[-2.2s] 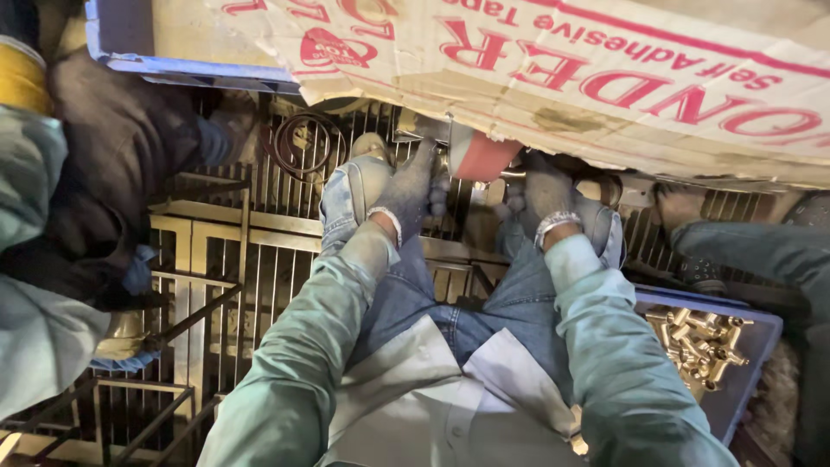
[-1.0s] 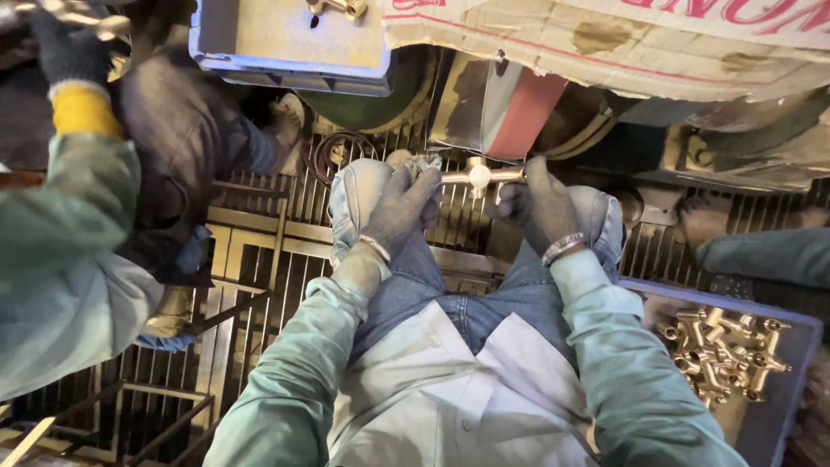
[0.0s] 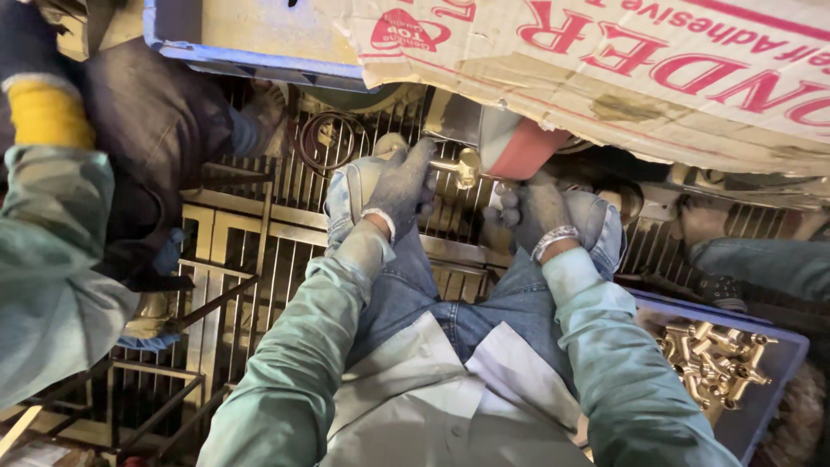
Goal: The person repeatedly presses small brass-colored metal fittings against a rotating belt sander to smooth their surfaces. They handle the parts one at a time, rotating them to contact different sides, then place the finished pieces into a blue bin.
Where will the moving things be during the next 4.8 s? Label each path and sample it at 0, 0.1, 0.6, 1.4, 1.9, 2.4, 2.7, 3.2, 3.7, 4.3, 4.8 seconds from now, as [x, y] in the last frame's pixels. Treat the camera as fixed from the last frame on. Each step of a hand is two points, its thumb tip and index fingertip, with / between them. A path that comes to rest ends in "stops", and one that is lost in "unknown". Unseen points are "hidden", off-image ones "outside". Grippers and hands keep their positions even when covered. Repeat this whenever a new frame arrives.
brass cross-shaped fitting: [467, 166] [468, 167] [470, 202] [523, 188] [520, 208] [527, 188] [538, 288] [505, 201] [498, 191] [491, 193] [489, 187]
left hand: [430, 143]/[430, 156] [431, 138]/[433, 161] [417, 169]/[430, 174] [506, 200]/[505, 195] [508, 197]/[508, 188] [507, 202]/[502, 200] [469, 212]/[476, 223] [467, 164]/[472, 195] [458, 148]/[465, 170] [447, 159]/[457, 179] [443, 154]/[453, 178]
right hand: [522, 160]/[504, 172] [523, 161]/[506, 171] [533, 208]/[519, 199] [515, 206]/[530, 177] [529, 183]/[520, 197] [548, 168]/[518, 204] [550, 282]/[521, 276] [546, 191]/[537, 199] [531, 177]/[529, 179] [527, 185]/[526, 183] [532, 168]/[521, 177]

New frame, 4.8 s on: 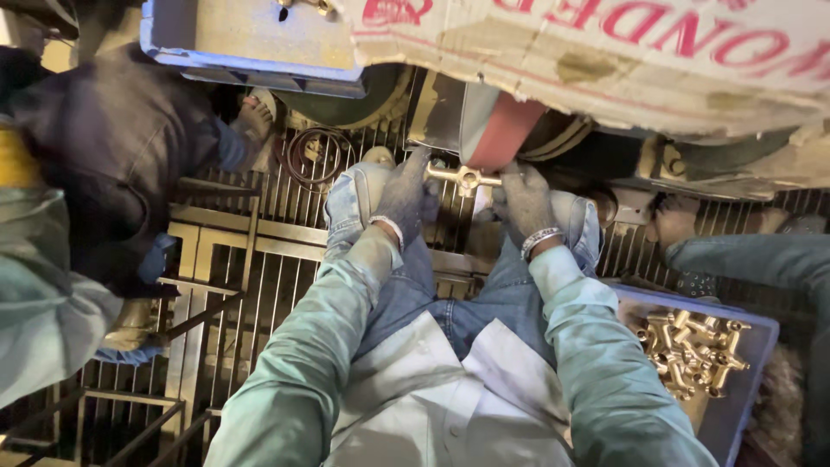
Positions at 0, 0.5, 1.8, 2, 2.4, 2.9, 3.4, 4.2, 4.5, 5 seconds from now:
brass cross-shaped fitting: [467, 178] [405, 173] [310, 36] stops
brass cross-shaped fitting: hidden hidden [714, 347] [548, 318] [475, 258] [500, 182] [491, 186] [488, 200] [454, 178] [451, 176]
left hand: [423, 146]/[433, 170] [356, 141]/[362, 126] [473, 230]/[478, 234] [502, 267]/[509, 252] [448, 222]/[444, 223] [448, 152]/[456, 175] [444, 156]/[466, 171] [433, 179]/[444, 192] [407, 172]/[413, 179] [430, 180]/[424, 174]
right hand: [505, 158]/[496, 169] [666, 278]/[688, 261] [779, 336]/[727, 318] [594, 267]/[527, 282] [531, 250]/[487, 258] [553, 187]/[537, 185] [532, 196]/[538, 187] [549, 209]/[538, 199] [511, 180]/[498, 173] [492, 162]/[468, 158]

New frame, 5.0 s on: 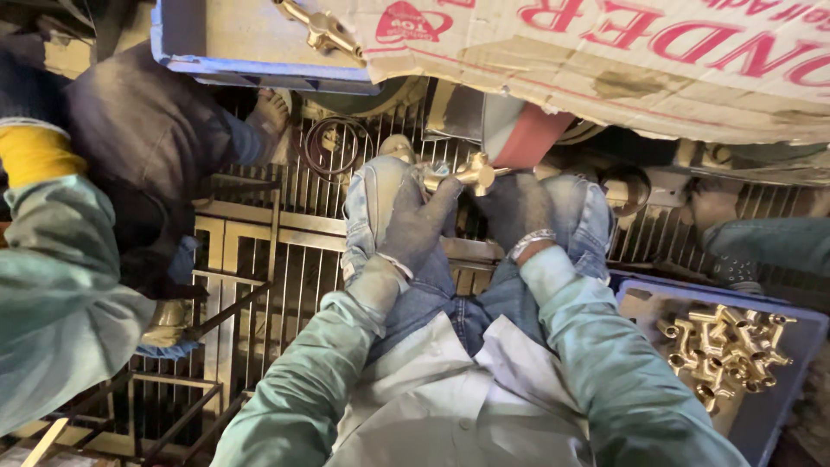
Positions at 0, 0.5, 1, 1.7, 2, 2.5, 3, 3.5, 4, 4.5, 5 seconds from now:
brass cross-shaped fitting: [476, 174] [480, 201] [519, 179] [514, 177] [514, 173] [546, 185] [486, 187] [478, 168] [469, 155] [474, 163] [526, 254]
left hand: [454, 181]/[447, 173] [453, 210]/[443, 198] [466, 138]/[487, 154] [455, 131]/[476, 160] [456, 124]/[478, 155] [495, 183]/[486, 154] [439, 182]/[439, 190] [438, 162]/[436, 157] [432, 130]/[433, 146] [432, 147]/[437, 152] [442, 248]/[456, 246]
right hand: [519, 157]/[493, 153] [527, 181]/[502, 178] [571, 187]/[559, 183] [548, 162]/[541, 154] [551, 126]/[534, 145] [589, 187]/[586, 171] [546, 179]/[518, 186] [523, 154]/[502, 156] [507, 175]/[498, 169] [532, 146]/[514, 165] [507, 295]/[502, 291]

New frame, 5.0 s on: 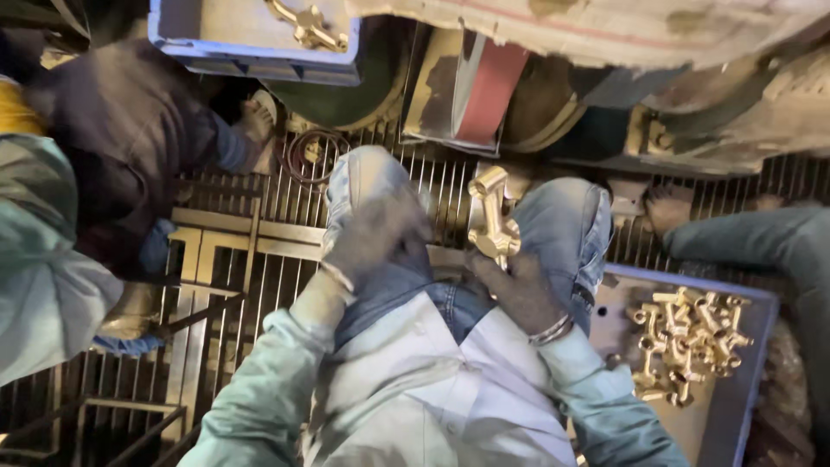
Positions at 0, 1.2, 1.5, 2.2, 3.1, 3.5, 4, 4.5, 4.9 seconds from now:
brass cross-shaped fitting: [494, 227] [486, 163] [485, 163] [502, 153] [450, 154] [447, 149] [443, 145] [467, 164] [497, 197]
left hand: [414, 211]/[428, 216] [438, 134]/[452, 143] [430, 128]/[449, 155] [453, 141]/[445, 132] [416, 151]/[412, 152] [408, 133]/[410, 135] [406, 118]/[413, 151] [434, 191]/[428, 161] [484, 227]/[470, 188]
right hand: [478, 266]/[473, 265] [533, 158]/[522, 167] [526, 133]/[511, 151] [558, 141]/[532, 142] [488, 123]/[465, 144] [490, 134]/[473, 144] [489, 140]/[480, 148] [516, 177]/[511, 148] [489, 222]/[503, 188]

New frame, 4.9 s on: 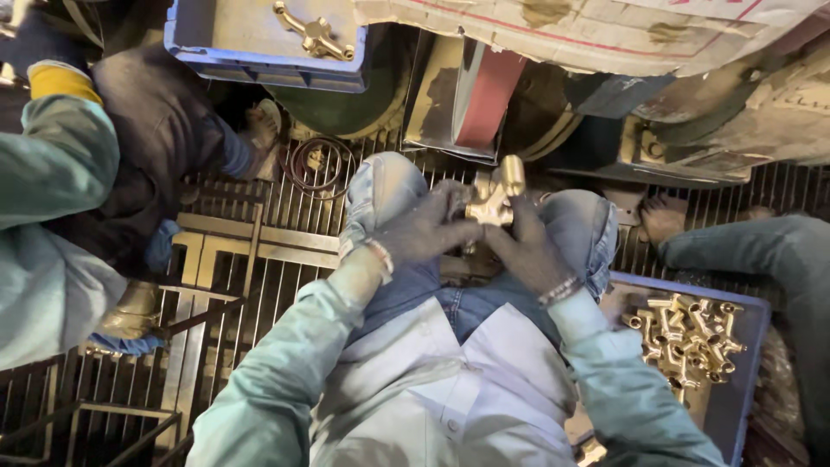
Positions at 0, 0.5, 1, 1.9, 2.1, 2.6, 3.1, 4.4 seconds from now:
brass cross-shaped fitting: [493, 201] [480, 174] [488, 190] [490, 235] [483, 181] [470, 182] [466, 183] [381, 142]
left hand: [479, 230]/[466, 193] [473, 165]/[471, 165] [475, 169]/[473, 168] [451, 184]/[461, 187] [440, 150]/[451, 166] [431, 133]/[438, 152] [426, 138]/[434, 157] [334, 103]/[340, 103]
right hand: [485, 226]/[498, 193] [482, 174]/[484, 155] [483, 162]/[481, 156] [515, 202]/[483, 208] [517, 176]/[511, 178] [498, 166]/[494, 172] [495, 169]/[492, 169] [647, 277]/[671, 261]

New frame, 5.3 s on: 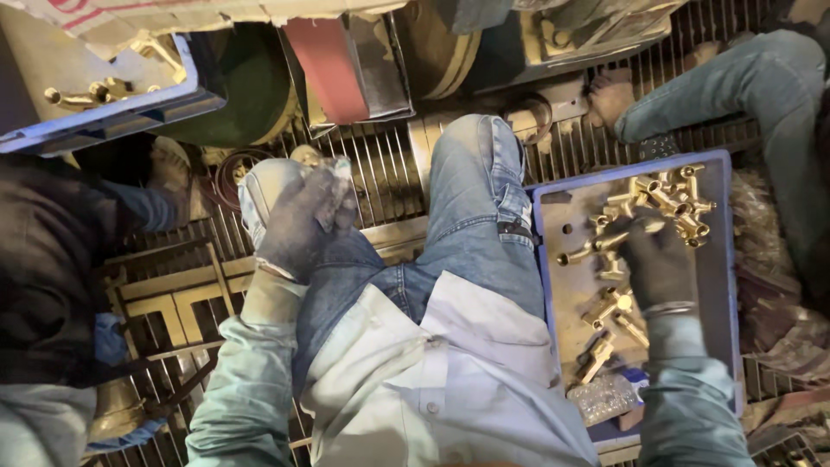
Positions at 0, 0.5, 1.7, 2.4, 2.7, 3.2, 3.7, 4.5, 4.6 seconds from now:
brass cross-shaped fitting: [607, 240] [511, 178] [378, 130] [381, 133] [372, 150] [339, 138] [343, 141] [379, 136] [377, 130]
left hand: [319, 171]/[337, 175] [401, 220]/[391, 180] [313, 121]/[346, 136] [362, 111]/[389, 107] [313, 164]/[334, 167] [297, 152]/[308, 157] [328, 150]/[307, 144] [316, 120]/[349, 131] [319, 113]/[346, 122]
right hand: [617, 237]/[631, 214] [553, 133]/[511, 144] [427, 116]/[419, 116] [367, 129]/[391, 117] [427, 125]/[418, 129] [376, 108]/[362, 116] [355, 163]/[364, 162] [425, 124]/[417, 117] [425, 121]/[417, 115]

